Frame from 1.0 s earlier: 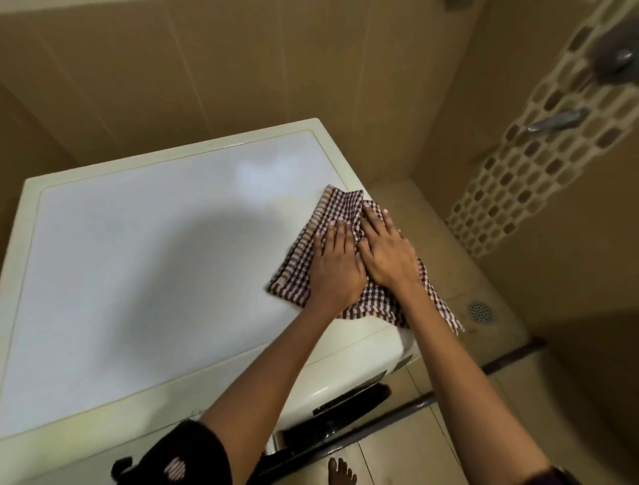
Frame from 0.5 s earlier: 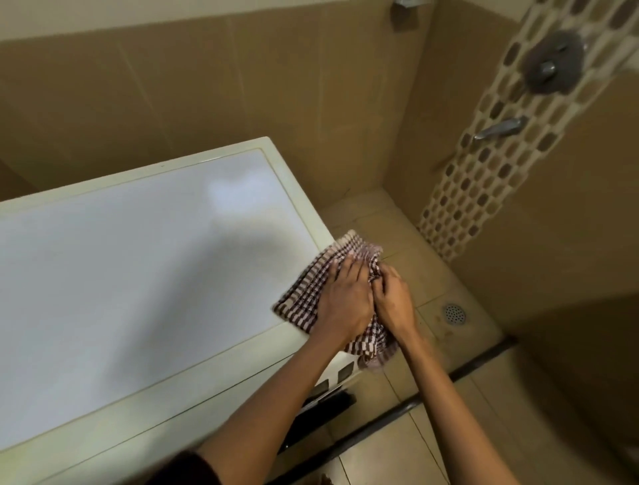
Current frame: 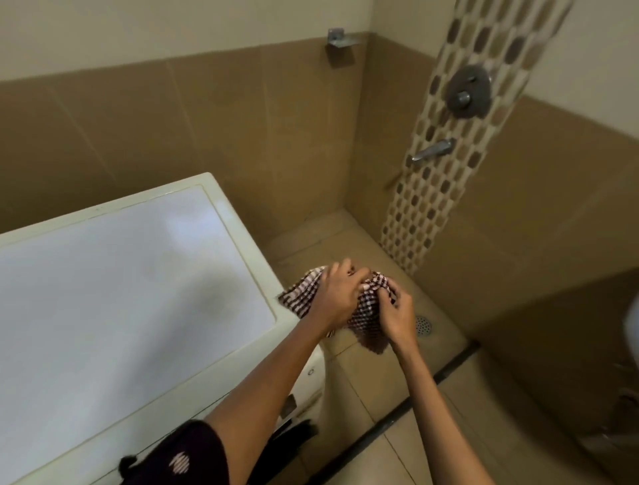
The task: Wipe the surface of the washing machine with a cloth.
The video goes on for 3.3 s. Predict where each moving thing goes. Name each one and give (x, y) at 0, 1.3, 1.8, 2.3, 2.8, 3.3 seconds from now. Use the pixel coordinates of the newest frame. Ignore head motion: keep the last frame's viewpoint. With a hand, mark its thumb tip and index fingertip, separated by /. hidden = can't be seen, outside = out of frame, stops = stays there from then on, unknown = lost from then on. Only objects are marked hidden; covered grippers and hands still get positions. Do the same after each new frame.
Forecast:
maroon and white checkered cloth: (349, 302) (326, 187) (322, 179) (288, 168) (279, 175) (299, 210)
left hand: (368, 279)/(367, 272) (331, 117)/(329, 120) (306, 66)/(278, 52) (253, 63)/(245, 35) (242, 79)/(235, 45) (213, 146)/(213, 150)
right hand: (376, 286)/(368, 270) (397, 150)/(387, 165) (377, 186)/(319, 221) (379, 157)/(354, 186) (363, 164)/(360, 178) (378, 169)/(383, 181)

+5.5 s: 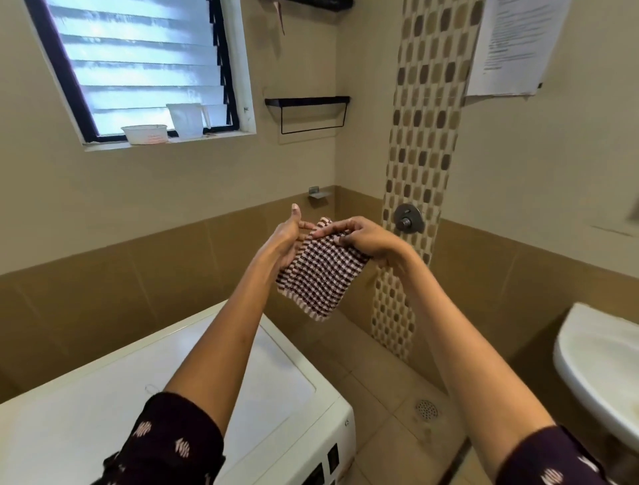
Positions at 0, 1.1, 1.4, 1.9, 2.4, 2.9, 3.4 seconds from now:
maroon and white checkered cloth: (321, 272) (390, 209) (364, 185) (327, 132) (300, 90) (290, 99) hidden
left hand: (298, 210)/(318, 235) (377, 207)/(379, 201) (352, 181)/(353, 178) (319, 128)/(317, 127) (294, 84)/(294, 85) (280, 94)/(282, 98) (290, 99)/(282, 103)
right hand: (340, 240)/(321, 234) (405, 198)/(395, 194) (376, 177)/(370, 175) (335, 128)/(332, 126) (307, 86)/(304, 85) (300, 96)/(298, 100) (293, 100)/(292, 102)

